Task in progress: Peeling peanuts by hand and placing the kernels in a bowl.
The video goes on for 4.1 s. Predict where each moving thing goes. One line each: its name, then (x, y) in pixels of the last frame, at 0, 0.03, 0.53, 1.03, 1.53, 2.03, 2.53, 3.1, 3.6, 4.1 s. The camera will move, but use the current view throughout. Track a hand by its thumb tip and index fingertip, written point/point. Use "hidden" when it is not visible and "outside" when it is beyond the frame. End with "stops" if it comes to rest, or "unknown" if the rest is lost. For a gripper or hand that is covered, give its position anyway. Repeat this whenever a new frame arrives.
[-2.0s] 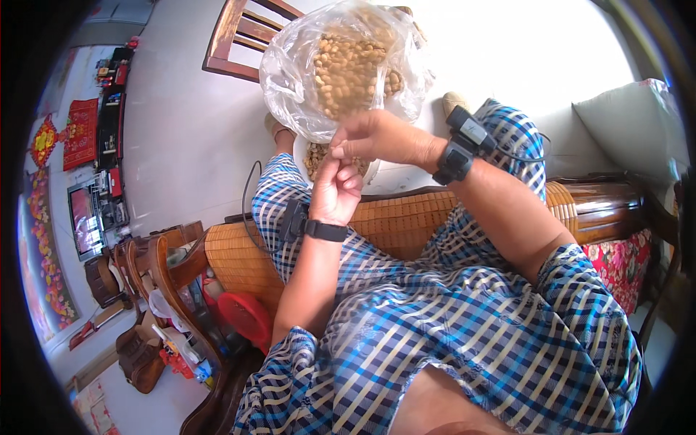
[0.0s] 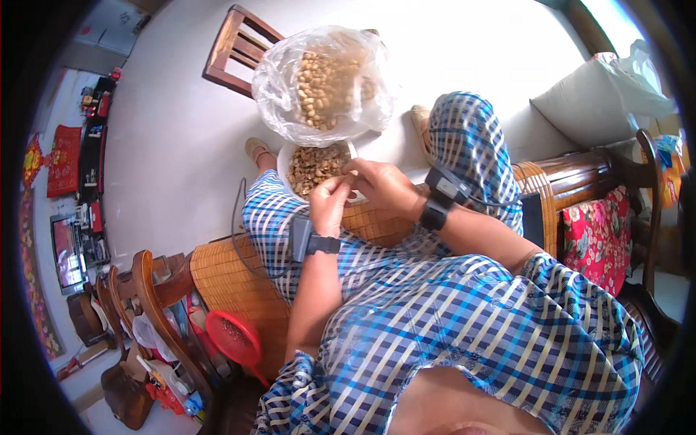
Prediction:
peanut in shell: (350, 175) (350, 173) (355, 171) (364, 166) (360, 168) hidden hidden hidden hidden hidden
left hand: (350, 178)/(353, 176) (351, 178)/(353, 175) (352, 171)/(356, 172) (355, 165)/(359, 173) (352, 165)/(356, 174) (352, 170)/(355, 166) (351, 169)/(359, 161) (344, 159)/(356, 151) (339, 169)/(357, 160) (348, 184)/(352, 176)
right hand: (356, 178)/(359, 175) (356, 177)/(359, 175) (363, 179)/(358, 168) (370, 165)/(370, 165) (369, 163)/(364, 163) (357, 158)/(358, 163) (363, 157)/(369, 152) (360, 158)/(365, 148) (361, 176)/(367, 169) (354, 174)/(356, 174)

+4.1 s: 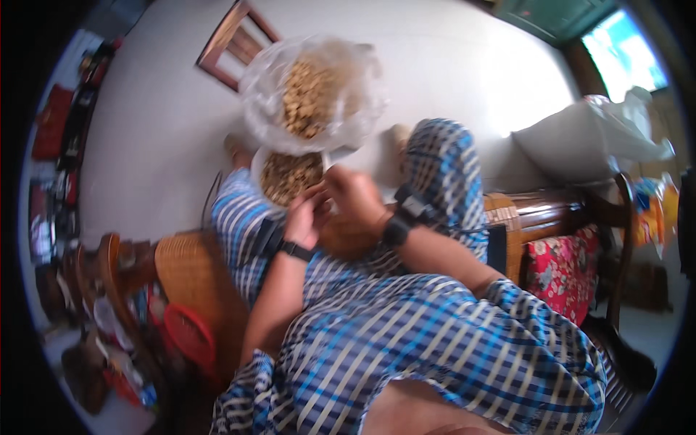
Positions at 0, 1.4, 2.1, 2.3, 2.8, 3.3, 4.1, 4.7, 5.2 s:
peanut in shell: hidden hidden (279, 134) (278, 146) (307, 172) (334, 193) (337, 196) (332, 217) (332, 220)
left hand: (318, 193)/(322, 186) (276, 147)/(282, 145) (275, 140)/(281, 137) (273, 148)/(281, 147) (302, 179)/(306, 174) (330, 198)/(330, 184) (325, 201)/(330, 196) (328, 216)/(329, 214) (330, 215)/(332, 213)
right hand: (326, 182)/(327, 183) (316, 82)/(315, 76) (315, 58)/(318, 61) (308, 80)/(305, 82) (330, 142)/(322, 142) (339, 195)/(335, 187) (336, 201)/(337, 192) (335, 223)/(330, 212) (332, 225)/(331, 215)

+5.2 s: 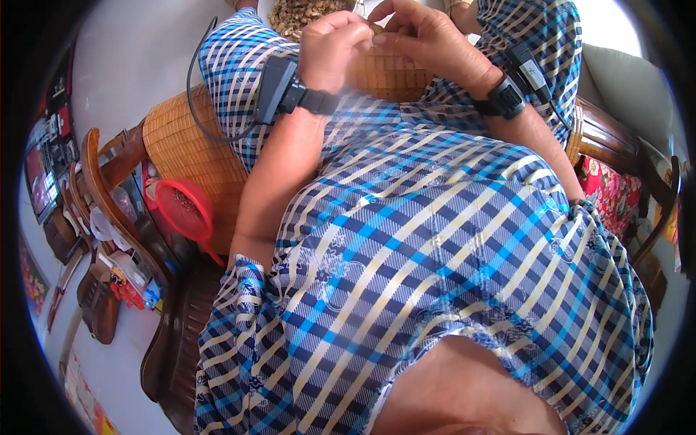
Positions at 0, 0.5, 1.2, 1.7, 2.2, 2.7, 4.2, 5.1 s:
peanut in shell: (374, 32) (372, 31) (369, 30) (374, 11) (367, 9) outside hidden hidden
left hand: (369, 27)/(372, 24) (365, 26)/(366, 25) (363, 27)/(368, 28) (368, 25)/(375, 18) (359, 17)/(364, 11) (363, 6)/(370, 4) (374, 2)/outside outside
right hand: (375, 36)/(374, 23) (377, 38)/(371, 26) (372, 39)/(370, 22) (378, 9)/(364, 9) outside outside outside outside

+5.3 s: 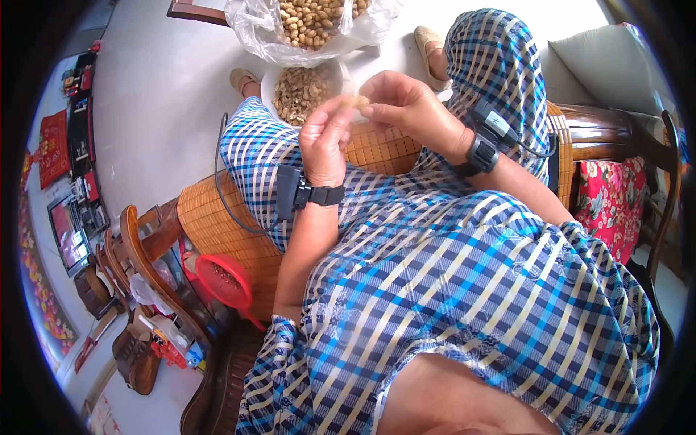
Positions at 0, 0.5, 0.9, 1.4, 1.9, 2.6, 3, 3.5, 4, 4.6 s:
peanut in shell: (360, 102) (359, 101) (358, 104) (348, 111) (355, 101) (365, 88) outside (457, 16) (456, 22) (455, 29)
left hand: (346, 107)/(349, 97) (344, 105)/(358, 106) (345, 110)/(353, 107) (345, 115)/(353, 108) (338, 121)/(341, 123) (332, 118)/(339, 116) (259, 110)/(266, 102) (280, 61)/(278, 62) (304, 45)/(302, 47) (303, 51)/(302, 51)
right hand: (367, 109)/(364, 96) (361, 110)/(358, 97) (359, 113)/(359, 97) (353, 116)/(347, 109) (346, 120)/(349, 113) (370, 89)/(368, 82) outside (456, 14)/(460, 19) (450, 30)/(449, 30) (454, 29)/(452, 29)

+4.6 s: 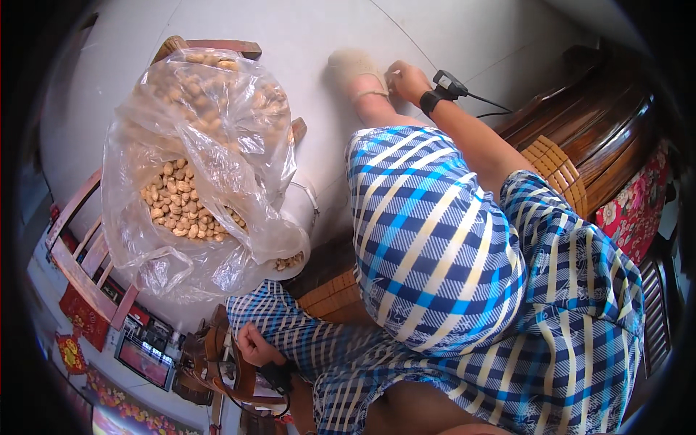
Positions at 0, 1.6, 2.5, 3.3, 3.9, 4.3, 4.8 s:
peanut in shell: (394, 73) hidden (392, 49) outside outside outside outside
left hand: (248, 327)/(246, 323) (249, 323)/(246, 320) (249, 340)/(247, 336) outside outside outside outside
right hand: (393, 76)/(390, 74) (385, 77)/(385, 74) (399, 48)/(389, 49) outside outside outside outside

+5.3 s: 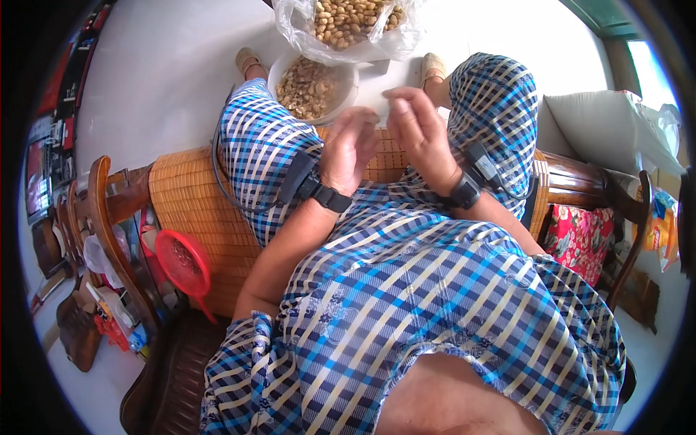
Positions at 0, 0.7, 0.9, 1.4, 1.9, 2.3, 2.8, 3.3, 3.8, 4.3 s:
peanut in shell: (387, 95) (387, 122) (386, 121) hidden hidden hidden hidden hidden hidden hidden
left hand: (362, 115)/(370, 112) (370, 114)/(386, 111) (364, 114)/(379, 113) (342, 102)/(368, 97) (305, 108)/(337, 96) (207, 172)/(213, 157) (140, 264)/(147, 240) (146, 265)/(152, 252) (232, 105)/(246, 98) outside
right hand: (399, 104)/(389, 97) (386, 129)/(383, 116) (386, 127)/(384, 116) (382, 70)/(378, 63) (385, 106)/(378, 114) (392, 124)/(384, 130) (391, 127)/(383, 133) (390, 127)/(382, 133) (405, 92)/(395, 95) outside

